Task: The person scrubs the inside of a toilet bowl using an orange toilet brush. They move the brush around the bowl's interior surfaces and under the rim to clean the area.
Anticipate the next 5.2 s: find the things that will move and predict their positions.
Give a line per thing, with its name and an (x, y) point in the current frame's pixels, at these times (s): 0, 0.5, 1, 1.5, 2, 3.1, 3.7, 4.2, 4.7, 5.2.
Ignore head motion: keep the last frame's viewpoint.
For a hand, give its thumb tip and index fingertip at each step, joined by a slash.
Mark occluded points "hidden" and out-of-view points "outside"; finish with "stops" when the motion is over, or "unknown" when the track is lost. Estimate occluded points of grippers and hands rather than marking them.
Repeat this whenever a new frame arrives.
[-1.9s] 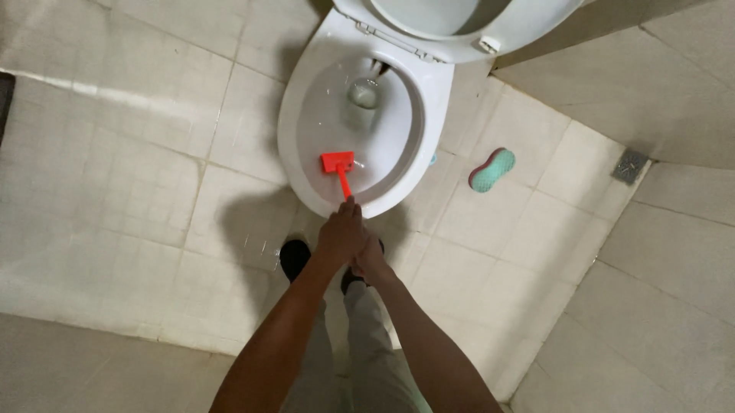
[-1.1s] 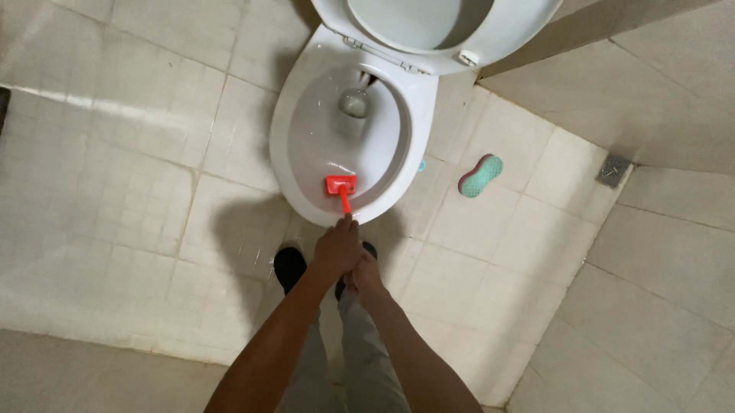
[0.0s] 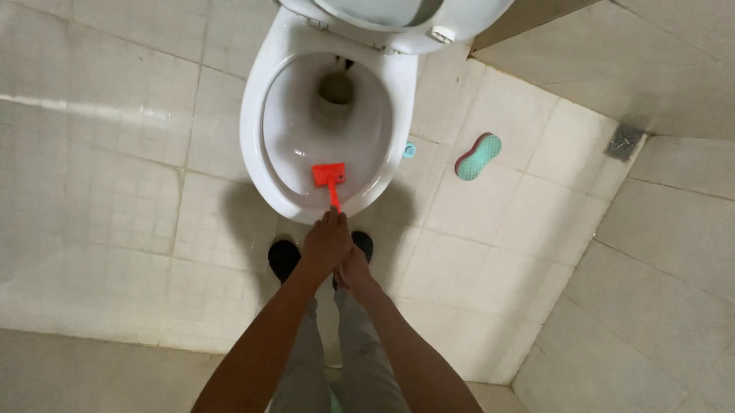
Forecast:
orange toilet brush: (333, 193) (307, 187) (311, 178) (277, 172) (277, 177) (280, 165) (283, 158) (298, 187) (314, 208) (340, 220)
left hand: (344, 232)/(336, 216) (327, 228)/(318, 211) (330, 227)/(321, 203) (310, 229)/(294, 202) (310, 225)/(292, 200) (314, 218)/(294, 191) (321, 214)/(298, 183) (332, 238)/(312, 208) (343, 262)/(328, 232) (360, 273)/(350, 242)
right hand: (341, 240)/(330, 247) (321, 234)/(312, 253) (325, 236)/(315, 251) (307, 237)/(303, 244) (297, 247)/(298, 240) (306, 242)/(307, 241) (314, 239)/(313, 219) (323, 259)/(323, 245) (334, 276)/(330, 270) (345, 290)/(350, 277)

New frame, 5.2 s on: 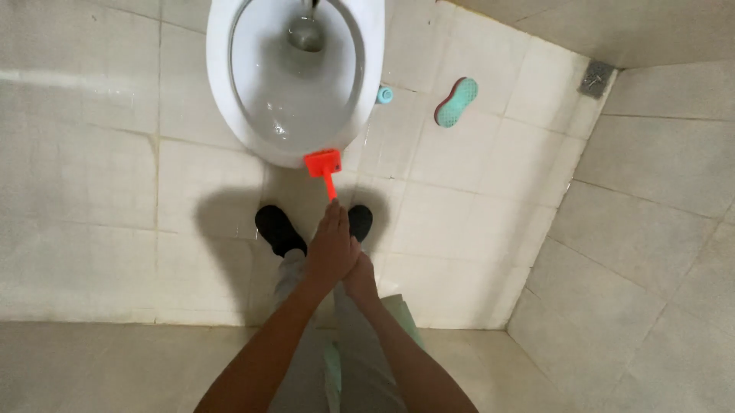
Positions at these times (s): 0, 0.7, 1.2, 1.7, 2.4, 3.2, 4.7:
orange toilet brush: (330, 185) (367, 104) (371, 112) (369, 123) (367, 113) (363, 122) (368, 82)
left hand: (353, 237)/(341, 206) (375, 166)/(370, 130) (379, 176)/(375, 139) (377, 184)/(372, 150) (378, 181)/(371, 144) (371, 189)/(366, 154) (394, 158)/(376, 125)
right hand: (340, 256)/(344, 242) (351, 183)/(346, 191) (361, 188)/(351, 197) (358, 196)/(351, 205) (351, 194)/(350, 211) (348, 199)/(343, 201) (373, 105)/(361, 100)

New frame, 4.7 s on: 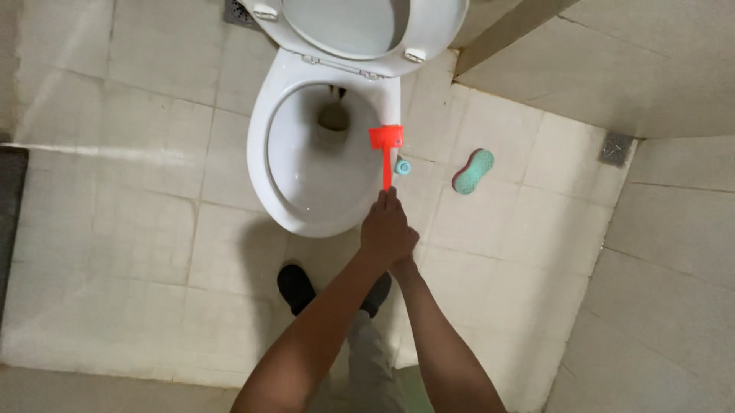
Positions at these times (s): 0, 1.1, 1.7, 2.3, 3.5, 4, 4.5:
orange toilet brush: (387, 163) (401, 149) (398, 170) (392, 180) (361, 235) (332, 234) (330, 214)
left hand: (409, 231)/(394, 200) (416, 219)/(405, 187) (412, 236)/(403, 209) (405, 245)/(396, 217) (382, 297)/(373, 262) (358, 279)/(343, 253) (362, 266)/(343, 238)
right hand: (393, 180)/(382, 175) (380, 233)/(385, 212) (395, 239)/(386, 234) (385, 249)/(378, 239) (357, 317)/(370, 295) (349, 306)/(354, 300) (352, 288)/(360, 277)

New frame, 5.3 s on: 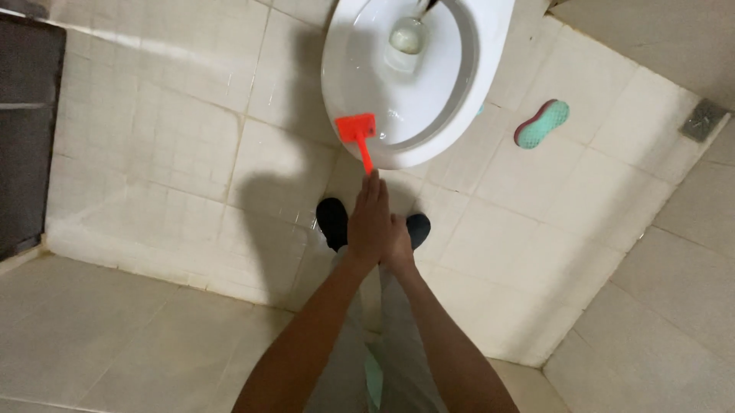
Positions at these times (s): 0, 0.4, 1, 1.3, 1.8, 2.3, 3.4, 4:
orange toilet brush: (364, 151) (363, 166) (364, 156) (345, 134) (358, 112) (381, 113) (397, 93) (390, 133)
left hand: (395, 215)/(381, 180) (392, 231)/(377, 195) (388, 222)/(376, 185) (374, 190)/(356, 157) (382, 176)/(371, 141) (401, 165)/(389, 135) (412, 148)/(402, 117) (405, 183)/(395, 154)
right hand: (380, 226)/(385, 218) (375, 244)/(380, 240) (368, 235)/(368, 226) (361, 210)/(363, 201) (370, 194)/(366, 189) (382, 177)/(376, 194) (393, 158)/(385, 176) (383, 199)/(376, 208)

